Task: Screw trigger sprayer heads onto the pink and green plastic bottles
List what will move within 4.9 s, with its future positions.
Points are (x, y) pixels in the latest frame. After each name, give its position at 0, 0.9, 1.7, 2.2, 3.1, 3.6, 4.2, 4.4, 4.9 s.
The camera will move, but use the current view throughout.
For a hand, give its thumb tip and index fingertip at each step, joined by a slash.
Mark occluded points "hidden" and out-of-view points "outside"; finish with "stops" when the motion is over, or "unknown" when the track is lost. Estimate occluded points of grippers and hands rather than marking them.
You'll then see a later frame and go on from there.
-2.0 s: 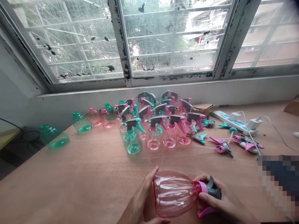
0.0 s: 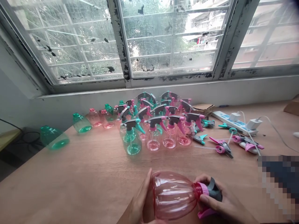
left hand: outside/(150, 170) outside/(152, 171) (163, 218)/(150, 169) (163, 222)/(154, 171) (165, 220)/(149, 168) outside/(149, 169) (163, 216)/(154, 171) outside/(152, 171) outside/(152, 170)

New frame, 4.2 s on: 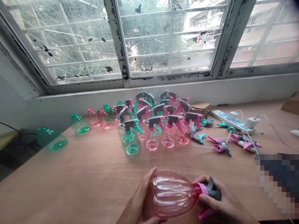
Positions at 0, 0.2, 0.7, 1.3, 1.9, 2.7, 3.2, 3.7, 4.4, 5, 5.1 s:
left hand: (162, 216)/(152, 171) outside/(151, 171) outside/(150, 171) (163, 222)/(154, 173) (163, 220)/(149, 170) (160, 211)/(154, 173) (164, 220)/(152, 170) outside/(151, 171) outside/(153, 173) (163, 218)/(156, 175) (160, 212)/(157, 178)
right hand: (197, 195)/(195, 190) (197, 196)/(195, 190) (197, 195)/(195, 189) (198, 193)/(196, 189) (198, 193)/(196, 192) (198, 188)/(197, 187) (197, 192)/(195, 189) (196, 194)/(195, 193) (197, 187)/(199, 201) (198, 185)/(200, 200) (198, 185)/(200, 200)

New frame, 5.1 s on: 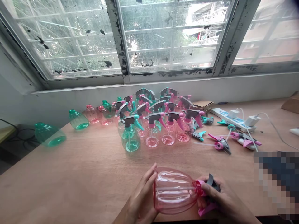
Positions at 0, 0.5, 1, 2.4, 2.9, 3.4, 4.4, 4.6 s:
pink bottle with pink and grey sprayer: (178, 190) (177, 190) (179, 191) (167, 203) (171, 200) (148, 166) (140, 144) (139, 146)
green bottle with teal sprayer: (131, 139) (131, 139) (131, 139) (131, 139) (131, 139) (131, 139) (126, 133) (120, 131)
left hand: (159, 208)/(157, 175) (163, 221)/(154, 169) (160, 210)/(155, 170) (156, 210)/(158, 181) (161, 215)/(158, 187) (150, 179)/(140, 158) (133, 154)/(123, 126) (120, 134)/(118, 126)

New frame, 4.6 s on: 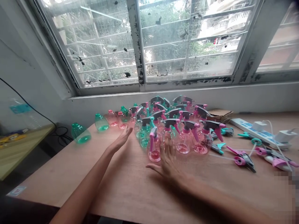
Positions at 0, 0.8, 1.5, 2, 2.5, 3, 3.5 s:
pink bottle with pink and grey sprayer: (155, 149) (153, 140) stops
pink bottle without sprayer: (122, 121) (122, 121) (123, 123) (103, 139) (94, 153) stops
pink bottle without sprayer: hidden hidden (131, 118) (117, 131) (112, 141) stops
pink bottle with teal-trigger sprayer: (167, 134) (164, 128) stops
right hand: (148, 162)/(162, 137) (148, 148)/(159, 129) (149, 148)/(158, 130) stops

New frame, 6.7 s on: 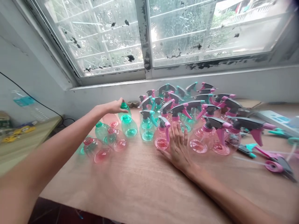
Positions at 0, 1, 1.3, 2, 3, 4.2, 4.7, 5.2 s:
green bottle without sprayer: hidden (177, 197) (175, 204) (161, 193) (166, 192) (178, 199) (188, 200) (191, 202)
teal and grey sprayer head: (286, 134) (286, 134) (286, 134) (286, 134) (281, 127) hidden outside outside
pink bottle with teal-trigger sprayer: (178, 123) (192, 150) (184, 150) (181, 134) stops
right hand: (158, 147)/(169, 126) outside/(276, 200) (195, 187)/(188, 168) (185, 110)/(187, 116) (281, 113)/(287, 108) unknown

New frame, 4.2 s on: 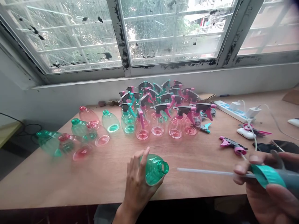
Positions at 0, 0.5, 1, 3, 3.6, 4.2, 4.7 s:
green bottle without sprayer: (154, 170) (160, 168) (163, 170) (162, 157) (159, 155) (155, 154) (167, 158)
teal and grey sprayer head: hidden (220, 175) (255, 193) hidden (230, 171) (240, 175) (217, 177)
left hand: (159, 170)/(149, 148) (168, 173)/(154, 149) (169, 174)/(161, 151) (160, 165)/(158, 150) (157, 163)/(157, 149) (154, 162)/(150, 148) (160, 168)/(160, 149)

